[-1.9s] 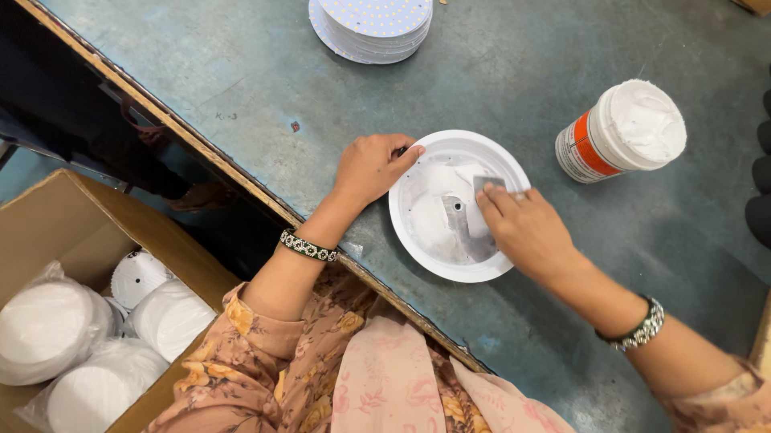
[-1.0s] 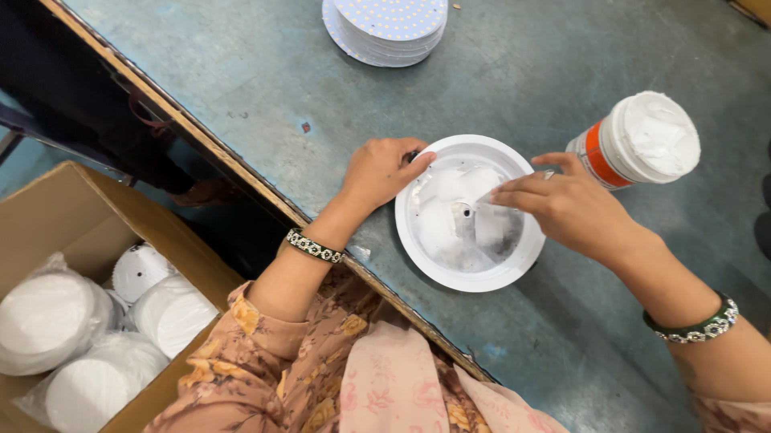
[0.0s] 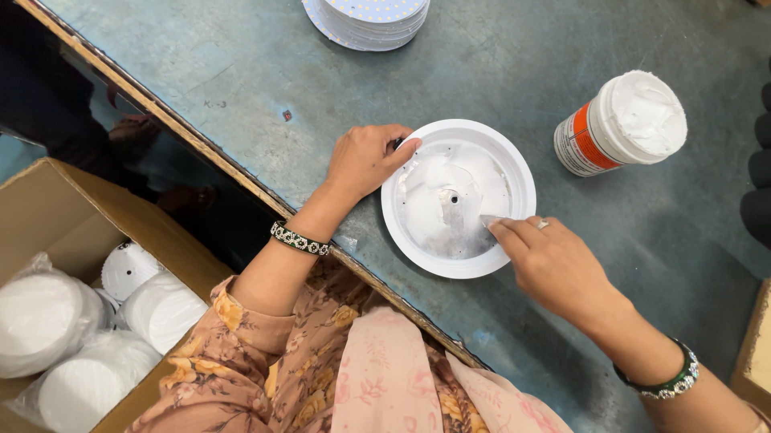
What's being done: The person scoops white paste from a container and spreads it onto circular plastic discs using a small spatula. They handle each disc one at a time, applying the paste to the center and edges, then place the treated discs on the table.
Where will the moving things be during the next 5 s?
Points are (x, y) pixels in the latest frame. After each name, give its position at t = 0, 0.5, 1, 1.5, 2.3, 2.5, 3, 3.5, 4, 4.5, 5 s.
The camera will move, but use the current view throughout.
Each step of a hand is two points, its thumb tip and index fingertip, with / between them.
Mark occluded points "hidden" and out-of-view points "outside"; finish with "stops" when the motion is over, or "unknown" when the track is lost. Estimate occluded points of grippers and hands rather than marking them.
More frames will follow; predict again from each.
small metal spatula: (492, 223) (492, 186) (481, 181) (498, 229) (469, 187) (487, 210) (506, 230) (495, 193) (486, 258) (504, 195) (490, 258)
round white plastic housing: (458, 198) (460, 210) (465, 220) (468, 215) (466, 228) (466, 223) (468, 218) (469, 223) (471, 217) stops
left hand: (417, 143)/(411, 140) (396, 215)/(371, 202) (430, 164)/(433, 153) (432, 157)/(437, 149) (435, 167)/(431, 157) (431, 166)/(430, 156) (424, 161)/(420, 152) (427, 175)/(416, 162) (427, 166)/(422, 156) stops
right hand: (521, 250)/(496, 223) (509, 190)/(488, 180) (519, 200)/(485, 186) (519, 260)/(502, 235) (502, 197)/(472, 186) (517, 223)/(489, 210) (533, 246)/(500, 228) (513, 203)/(491, 189) (500, 299)/(484, 264) (525, 210)/(508, 197) (516, 295)/(497, 264)

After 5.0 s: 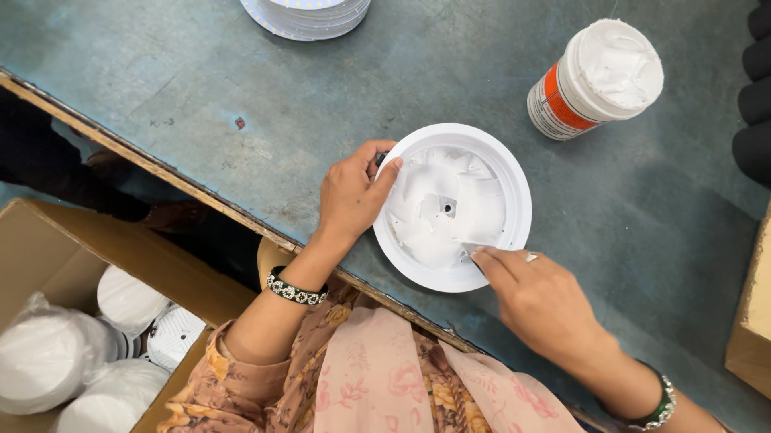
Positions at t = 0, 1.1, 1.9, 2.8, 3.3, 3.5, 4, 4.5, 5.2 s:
small metal spatula: (473, 249) (435, 247) (518, 209) (519, 201) (522, 207) (537, 209) (456, 206) (444, 219) (461, 217)
aluminium-backed LED disc: (307, 1) (307, 1) (307, 1) outside outside (334, 55) (428, 181) (421, 182) (403, 161)
left hand: (398, 161)/(394, 149) (393, 160)/(387, 155) (364, 0)/outside (362, 2)/outside (335, 12)/outside (248, 57)/(290, 30) (353, 172)/(391, 130) (348, 167)/(391, 128) (333, 153)/(370, 116)
right hand: (505, 283)/(480, 254) (463, 273)/(434, 251) (533, 212)/(521, 198) (533, 206)/(521, 191) (537, 210)/(525, 196) (552, 211)/(538, 194) (489, 232)/(469, 215) (478, 248)/(456, 235) (490, 249)/(480, 232)

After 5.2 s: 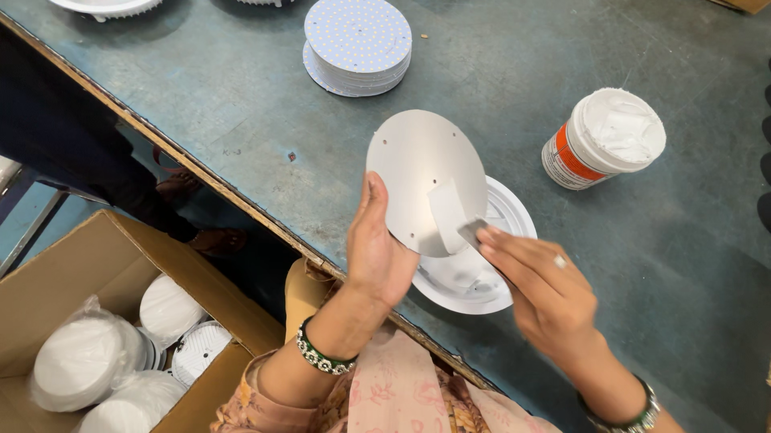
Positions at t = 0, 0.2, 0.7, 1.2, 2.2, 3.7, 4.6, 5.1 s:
small metal spatula: (473, 232) (449, 214) (514, 236) (635, 140) (656, 102) (666, 170) (447, 270) (445, 252)
aluminium-backed LED disc: (426, 183) (434, 192) (415, 173) (403, 199) (374, 193) (422, 205) (405, 208) (429, 216)
left hand: (371, 174)/(402, 148) (381, 184)/(408, 151) (364, 165)/(395, 138) (345, 188)/(381, 165) (310, 187)/(349, 165) (360, 205)/(403, 185) (357, 198)/(410, 178) (392, 212)/(435, 194)
right hand: (499, 262)/(489, 245) (478, 248)/(455, 225) (558, 276)/(532, 253) (650, 146)/(635, 132) (668, 106)/(650, 94) (675, 163)/(665, 150) (491, 296)/(461, 277) (487, 274)/(457, 257)

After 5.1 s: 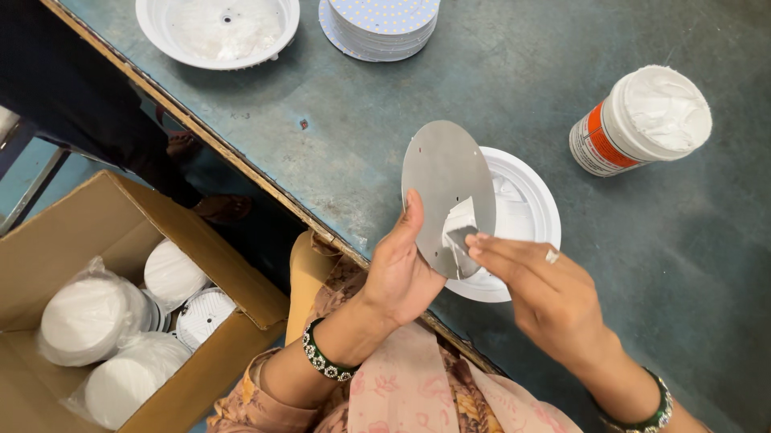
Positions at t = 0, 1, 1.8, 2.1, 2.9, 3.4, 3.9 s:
small metal spatula: (464, 239) (460, 221) (488, 256) (489, 201) (482, 243) (508, 158) (500, 153)
aluminium-backed LED disc: (448, 200) (448, 192) (441, 185) (456, 198) (438, 183) (470, 216) (473, 220)
left hand: (409, 194)/(455, 177) (424, 198)/(455, 166) (404, 178)/(450, 158) (417, 192)/(464, 172) (393, 168)/(448, 155) (430, 207)/(471, 182) (441, 215)/(469, 177)
right hand: (508, 264)/(478, 245) (492, 249)/(477, 227) (534, 271)/(512, 258) (522, 224)/(508, 203) (516, 266)/(498, 246) (544, 179)/(519, 154) (534, 171)/(510, 144)

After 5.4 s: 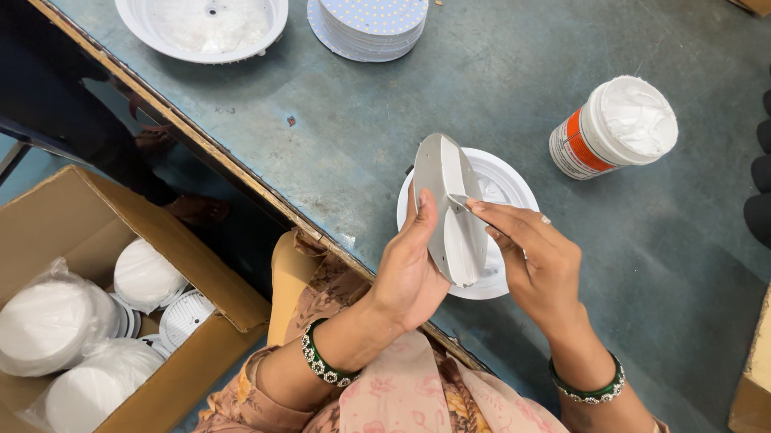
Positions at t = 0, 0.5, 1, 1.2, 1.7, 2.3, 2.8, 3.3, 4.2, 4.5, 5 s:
small metal spatula: (464, 202) (490, 180) (478, 192) (472, 201) (479, 235) (485, 168) (483, 186) (485, 198) (487, 206) (508, 216) (490, 177)
aluminium-backed LED disc: (451, 209) (452, 207) (450, 201) (449, 196) (443, 186) (450, 199) (447, 198) (452, 191) (447, 173) (444, 164) (448, 166)
left hand: (420, 193)/(456, 168) (416, 192)/(456, 163) (414, 185)/(448, 154) (413, 181)/(442, 148) (405, 172)/(443, 143) (406, 180)/(454, 160) (402, 175)/(449, 159) (411, 159)/(457, 147) (409, 139)/(435, 127) (399, 136)/(430, 115) (406, 138)/(434, 119)
right hand: (499, 226)/(482, 204) (516, 199)/(503, 176) (503, 215)/(489, 195) (502, 226)/(485, 205) (516, 255)/(498, 232) (515, 188)/(502, 168) (507, 209)/(495, 192) (510, 221)/(499, 203) (511, 228)/(502, 211) (541, 236)/(526, 216) (508, 194)/(494, 172)

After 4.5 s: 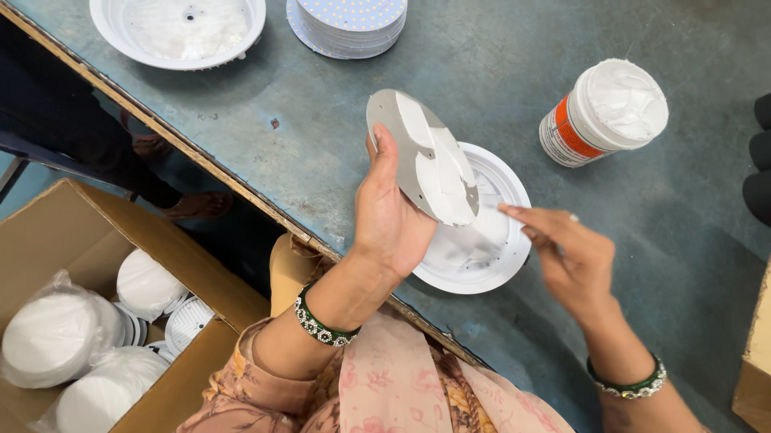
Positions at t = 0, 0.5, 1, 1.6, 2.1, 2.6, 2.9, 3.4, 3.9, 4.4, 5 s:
small metal spatula: (494, 207) (471, 168) (451, 181) (475, 212) (480, 188) (509, 195) (517, 176) (506, 195) (478, 205) (476, 205) (514, 191)
aluminium-backed LED disc: (423, 158) (426, 159) (406, 153) (407, 151) (413, 149) (417, 143) (435, 143) (414, 136) (401, 134) (410, 138) (411, 131)
left hand: (374, 132)/(407, 108) (380, 133)/(409, 112) (361, 128)/(385, 98) (349, 125)/(396, 97) (351, 126)/(408, 99) (355, 122)/(421, 95) (372, 123)/(442, 101) (345, 115)/(414, 90) (331, 116)/(394, 84) (341, 118)/(411, 93) (343, 122)/(412, 89)
right hand: (528, 225)/(511, 206) (491, 185)/(474, 163) (478, 199)/(460, 178) (522, 230)/(500, 209) (509, 215)/(496, 193) (548, 217)/(529, 193) (538, 186)/(524, 165) (538, 217)/(527, 197) (510, 228)/(491, 216) (517, 228)/(491, 217) (530, 199)/(515, 179)

